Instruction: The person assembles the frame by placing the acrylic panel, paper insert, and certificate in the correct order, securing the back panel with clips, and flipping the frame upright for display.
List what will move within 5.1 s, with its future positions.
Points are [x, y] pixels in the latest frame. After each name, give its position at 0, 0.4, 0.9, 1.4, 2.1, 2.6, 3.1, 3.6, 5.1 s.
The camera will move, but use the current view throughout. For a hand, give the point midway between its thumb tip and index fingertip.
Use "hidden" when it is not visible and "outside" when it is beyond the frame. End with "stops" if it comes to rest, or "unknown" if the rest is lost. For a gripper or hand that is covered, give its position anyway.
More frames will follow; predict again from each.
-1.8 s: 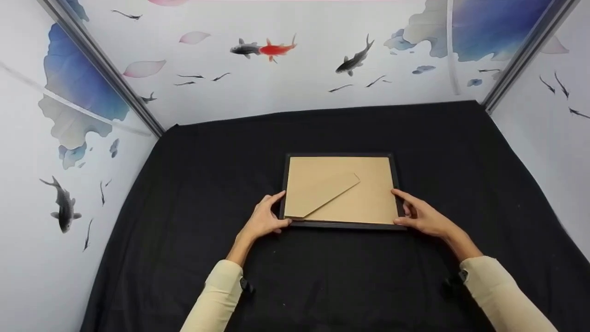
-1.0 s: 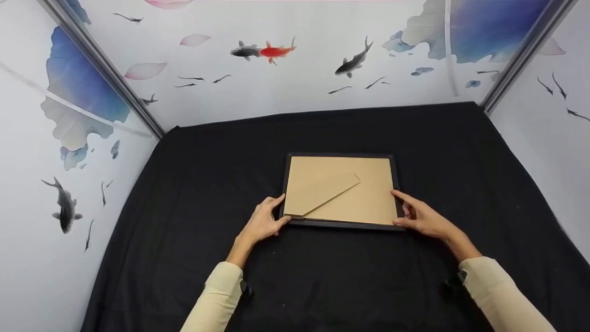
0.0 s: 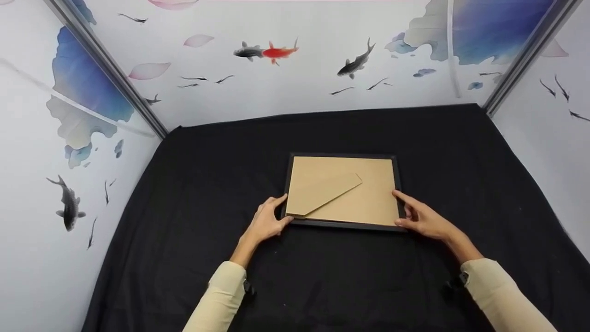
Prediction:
black picture frame: [343, 192] [344, 191] [343, 191] [344, 191] [344, 191] [342, 191] [341, 185] [338, 179] [340, 180]
brown back panel with stand: [343, 189] [343, 189] [343, 189] [343, 189] [343, 189] [342, 190] [340, 184] [337, 178] [337, 170]
left hand: [294, 206] [295, 207] [296, 207] [296, 207] [296, 206] [295, 208] [294, 206] [294, 204] [295, 189]
right hand: [397, 207] [398, 207] [398, 206] [397, 207] [400, 205] [402, 205] [400, 196] [397, 188] [373, 184]

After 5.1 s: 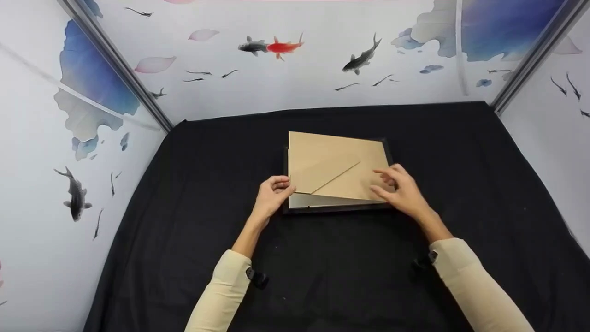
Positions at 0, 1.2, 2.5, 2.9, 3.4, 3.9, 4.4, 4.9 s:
brown back panel with stand: [339, 167] [342, 164] [349, 146] [350, 146] [350, 146] [348, 153] [342, 168] [343, 175]
left hand: [297, 185] [306, 210] [311, 210] [312, 211] [313, 211] [295, 202] [289, 200] [289, 200]
right hand: [375, 182] [336, 180] [353, 158] [353, 157] [353, 158] [345, 168] [336, 185] [331, 196]

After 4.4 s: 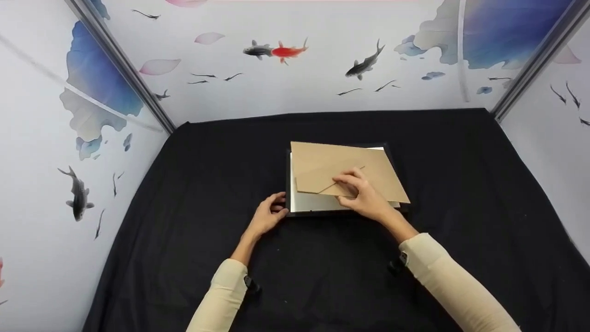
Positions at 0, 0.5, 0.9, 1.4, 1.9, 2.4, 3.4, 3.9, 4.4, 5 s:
brown back panel with stand: [345, 172] [345, 179] [343, 178] [342, 176] [342, 177] [342, 178] [339, 178] stops
right hand: [339, 189] [333, 199] [331, 200] [330, 198] [329, 201] [379, 180] [395, 190] [392, 194] stops

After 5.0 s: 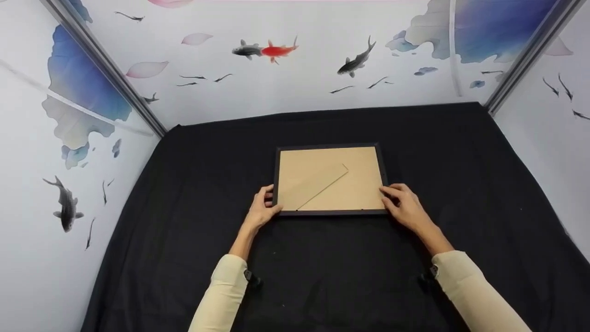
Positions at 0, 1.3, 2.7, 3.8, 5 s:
left hand: [283, 197] [282, 196] [298, 201] [302, 163] [314, 148]
right hand: [385, 193] [363, 201] [360, 200] [362, 192] [353, 163]

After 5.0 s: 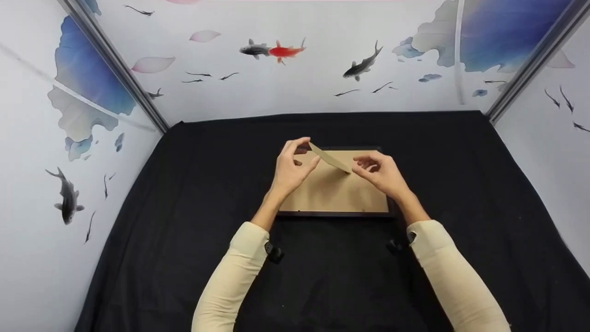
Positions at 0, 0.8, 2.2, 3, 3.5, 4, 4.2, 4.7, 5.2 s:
left hand: [319, 150] [304, 194] [303, 202] [301, 195] stops
right hand: [356, 166] [332, 160] [333, 163] stops

